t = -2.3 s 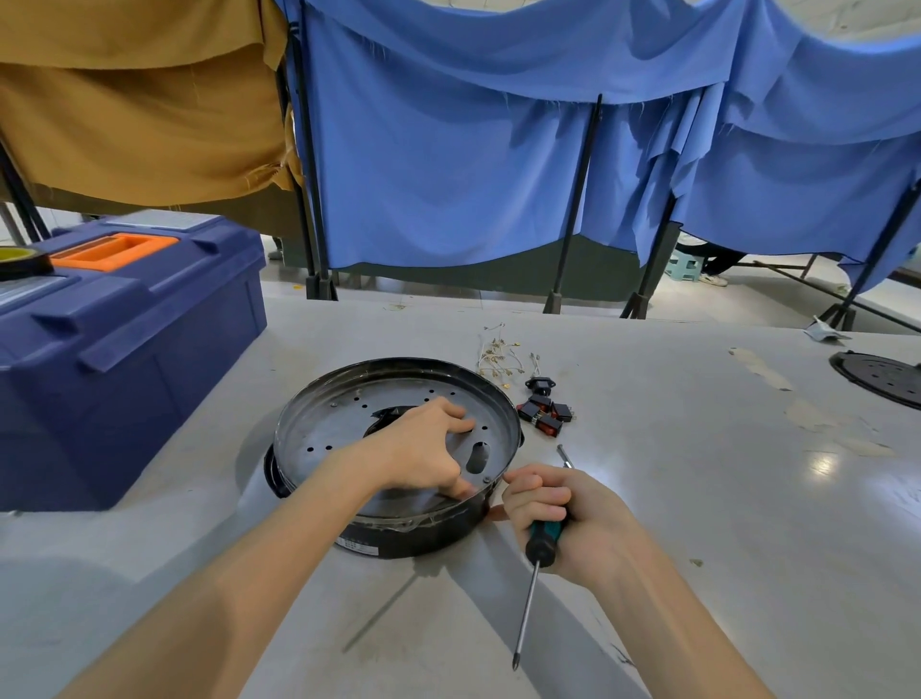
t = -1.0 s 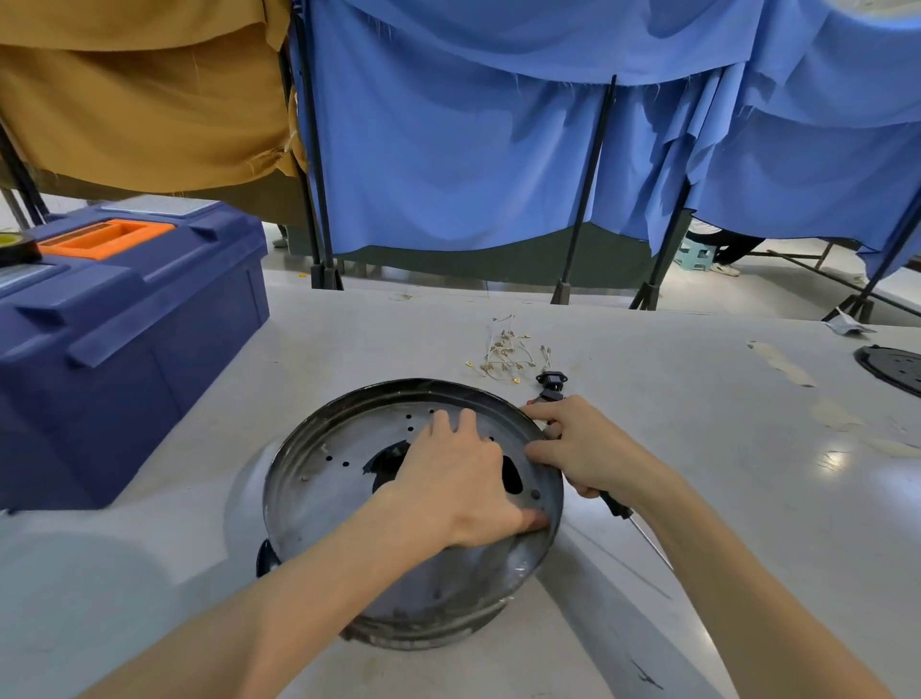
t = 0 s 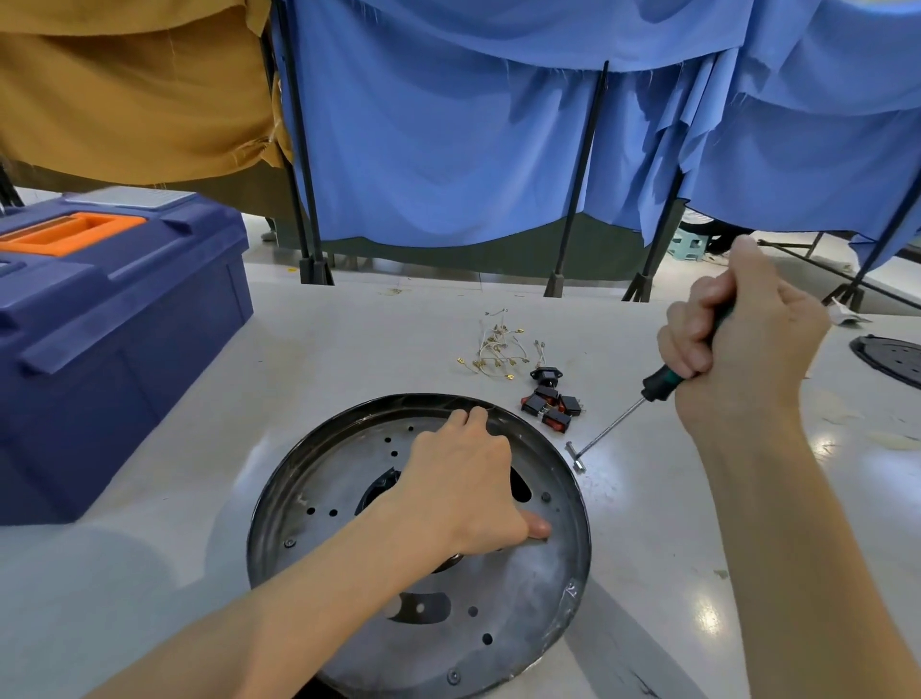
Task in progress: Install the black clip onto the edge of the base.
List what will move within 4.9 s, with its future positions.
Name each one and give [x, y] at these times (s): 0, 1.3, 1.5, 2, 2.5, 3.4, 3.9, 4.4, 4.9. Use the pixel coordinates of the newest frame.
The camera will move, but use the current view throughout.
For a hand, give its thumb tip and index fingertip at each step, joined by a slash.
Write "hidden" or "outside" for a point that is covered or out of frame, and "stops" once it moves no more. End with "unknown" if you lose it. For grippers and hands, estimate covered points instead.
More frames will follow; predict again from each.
teal-handled screwdriver: [658, 386] [578, 419] [572, 416] [548, 400] [561, 397] [577, 410] [567, 414] [557, 413] [567, 408]
left hand: [557, 513]/[490, 477] [554, 522]/[484, 478] [547, 509]/[478, 467] [576, 415]/[576, 397] [578, 413]/[580, 397] [594, 446]/[606, 419] [571, 442]/[601, 433] [566, 443]/[598, 428] [564, 430]/[596, 422]
right hand: [732, 240]/[713, 301] [563, 344]/[534, 363] [538, 357]/[543, 377] [538, 348]/[560, 322] [508, 342]/[595, 357] [552, 352]/[588, 365] [539, 360]/[560, 374] [515, 353]/[542, 348] [523, 334]/[587, 379]

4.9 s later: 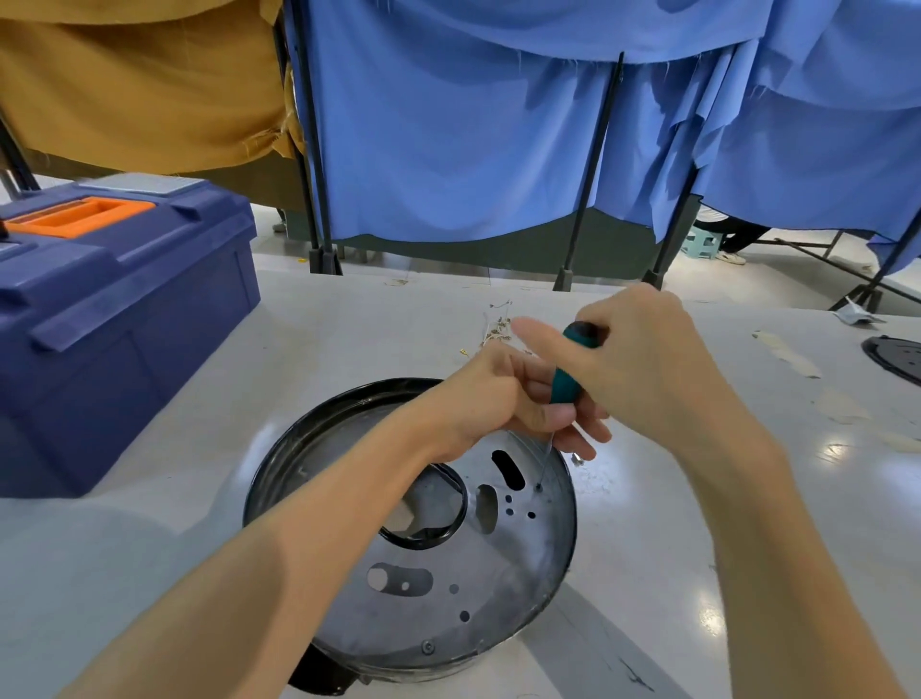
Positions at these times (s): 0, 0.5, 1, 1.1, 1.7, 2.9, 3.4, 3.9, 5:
left hand: [560, 419]/[592, 412] [557, 411]/[583, 399] [560, 421]/[569, 392] [561, 424]/[583, 407] [568, 420]/[582, 416] [562, 419]/[575, 422] [569, 419]/[584, 397] [557, 411]/[575, 397] [566, 415]/[586, 419]
right hand: [521, 321]/[584, 367] [533, 316]/[601, 364] [536, 334]/[566, 349] [550, 330]/[595, 358] [535, 314]/[589, 363] [503, 321]/[575, 366] [572, 249]/[548, 348] [544, 255]/[559, 341] [541, 263]/[590, 349]

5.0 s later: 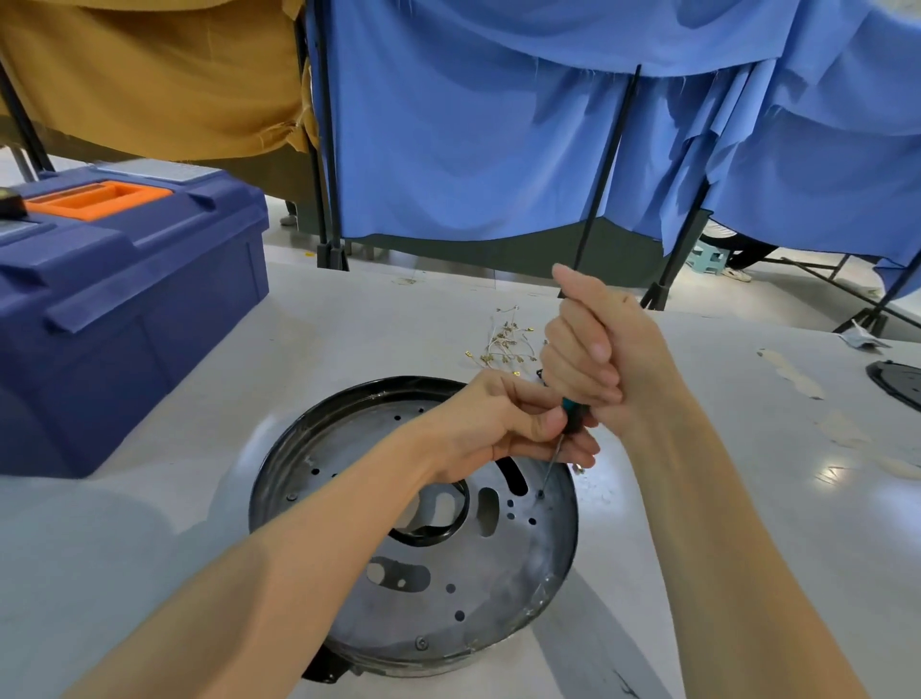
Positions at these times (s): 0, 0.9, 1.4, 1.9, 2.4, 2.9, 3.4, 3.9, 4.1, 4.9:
teal-handled screwdriver: [571, 412] [555, 453] [560, 418] [573, 408] [569, 408] [563, 412] [562, 415] [575, 410] stops
left hand: [572, 423]/[591, 428] [562, 424]/[585, 417] [553, 436]/[578, 409] [566, 438]/[577, 445] [603, 430]/[590, 446] [590, 430]/[567, 443] [588, 429]/[569, 438] [585, 430]/[570, 444] [594, 420]/[567, 436] [595, 411]/[596, 428]
right hand: [556, 270]/[601, 358] [607, 283]/[551, 350] [579, 273]/[566, 354] [608, 291]/[577, 356] [574, 268]/[590, 349] [524, 272]/[584, 355] [524, 280]/[570, 359] [592, 287]/[584, 357] [554, 267]/[603, 349] [609, 272]/[590, 348]

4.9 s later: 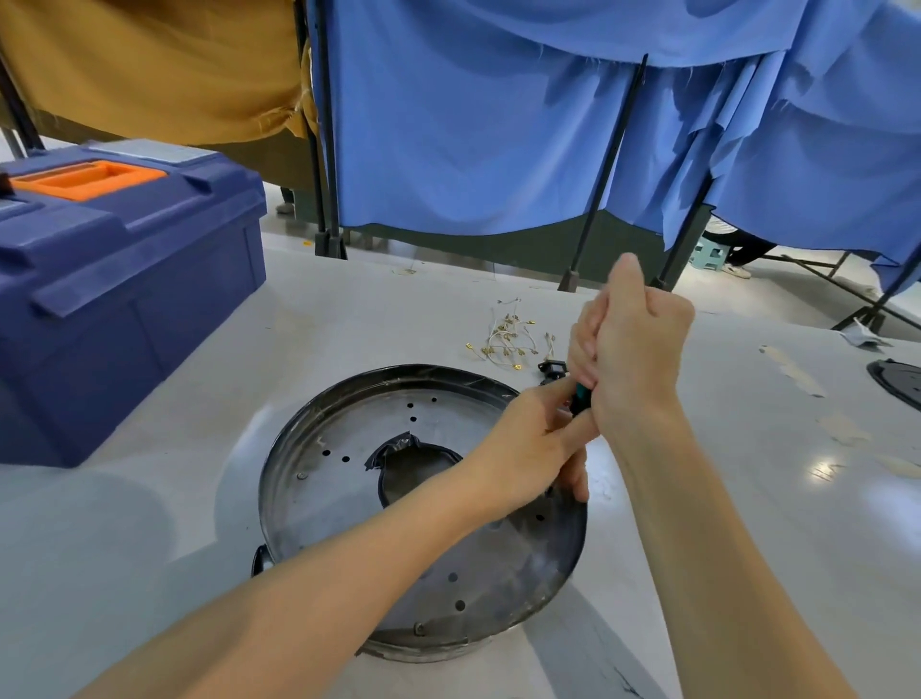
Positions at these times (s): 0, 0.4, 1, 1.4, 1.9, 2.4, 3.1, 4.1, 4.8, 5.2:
teal-handled screwdriver: [580, 399] [576, 395] [566, 403] [569, 397] [576, 416] [566, 408] [577, 404] [560, 458] [616, 472] [643, 478]
left hand: [602, 406]/[602, 424] [591, 417]/[585, 434] [590, 417]/[584, 453] [589, 413]/[567, 468] [591, 436]/[585, 456] [589, 428]/[573, 459] [597, 422]/[570, 466] [581, 436]/[587, 452] [524, 454]/[527, 439] [497, 442]/[499, 425]
right hand: [619, 263]/[600, 341] [557, 252]/[610, 333] [543, 261]/[597, 346] [572, 262]/[576, 343] [637, 271]/[579, 351] [601, 270]/[567, 356] [579, 265]/[586, 346] [613, 262]/[555, 348] [550, 385]/[586, 410] [561, 422]/[563, 427]

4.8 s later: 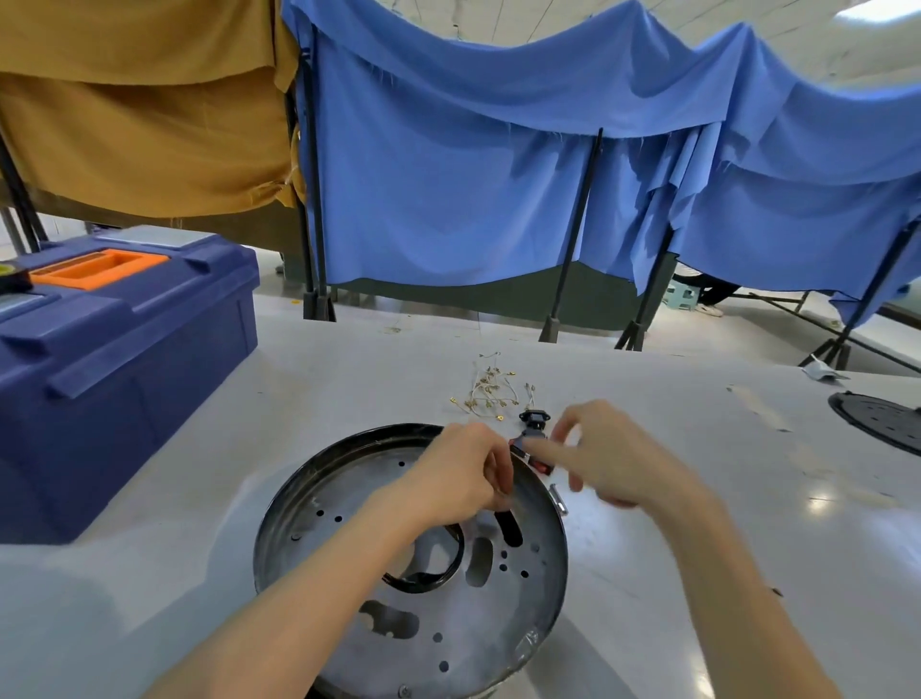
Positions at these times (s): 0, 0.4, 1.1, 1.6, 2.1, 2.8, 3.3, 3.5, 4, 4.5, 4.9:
round black perforated metal base: [412, 562] [415, 557] [419, 562] [420, 561] [424, 568] [440, 581] stops
teal-handled screwdriver: [590, 518] [617, 523] [676, 511] [656, 501] [637, 492] hidden hidden hidden hidden hidden hidden
small silver metal pin: [555, 496] hidden hidden hidden [572, 453] [469, 463] [469, 472] [467, 471] stops
left hand: [505, 505]/[507, 491] [479, 495]/[480, 479] [408, 446]/[403, 453] [407, 446]/[408, 450] [402, 450]/[405, 456] [420, 465]/[429, 464] stops
right hand: [525, 438]/[560, 460] [539, 472]/[541, 477] [594, 445]/[590, 456] [553, 485]/[565, 478] [567, 433]/[565, 448] [472, 448]/[473, 444] [472, 458]/[473, 458] [470, 457]/[471, 456] [480, 459]/[476, 463] [469, 470]/[470, 471] [459, 459]/[466, 473]

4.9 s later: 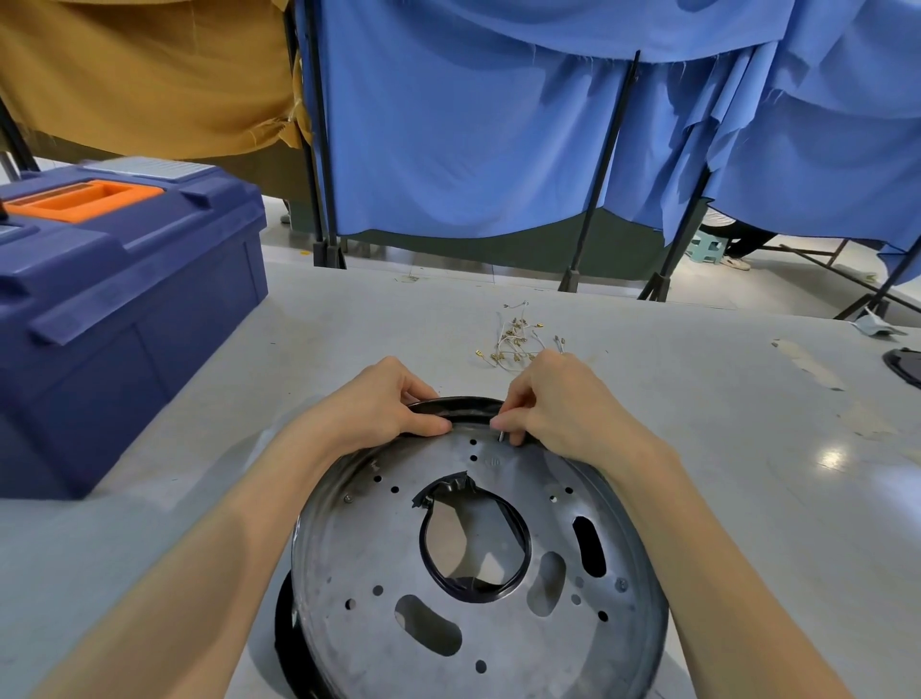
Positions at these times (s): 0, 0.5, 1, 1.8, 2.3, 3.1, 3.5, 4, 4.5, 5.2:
round black perforated metal base: [478, 548] [478, 548] [413, 528] [386, 506] [399, 498] [415, 461] stops
teal-handled screwdriver: hidden hidden hidden [613, 471] [618, 475] [625, 480] [626, 481] [627, 482] [629, 484] [651, 488]
small silver metal pin: [501, 437] [501, 436] [501, 443] [514, 482] [523, 510] [483, 529] hidden hidden hidden hidden
tiny silver screw: hidden hidden [598, 470] [598, 470] [598, 470] [598, 470] [583, 457] [562, 438] [534, 413] [530, 418]
left hand: [450, 425]/[456, 420] [450, 424]/[457, 419] [461, 411]/[452, 409] [396, 365]/[387, 356] [383, 399]/[345, 369] [438, 379]/[438, 351] [477, 489]/[491, 475] [485, 465]/[501, 456] [532, 418]/[542, 410] [497, 399]/[521, 406]
right hand: [493, 416]/[501, 431] [498, 411]/[516, 402] [506, 431]/[554, 434] [539, 425]/[548, 443] [525, 403]/[533, 417] [545, 407]/[538, 396] [590, 459]/[617, 455] [594, 448]/[606, 454] [532, 418]/[530, 406] [531, 424]/[536, 430]

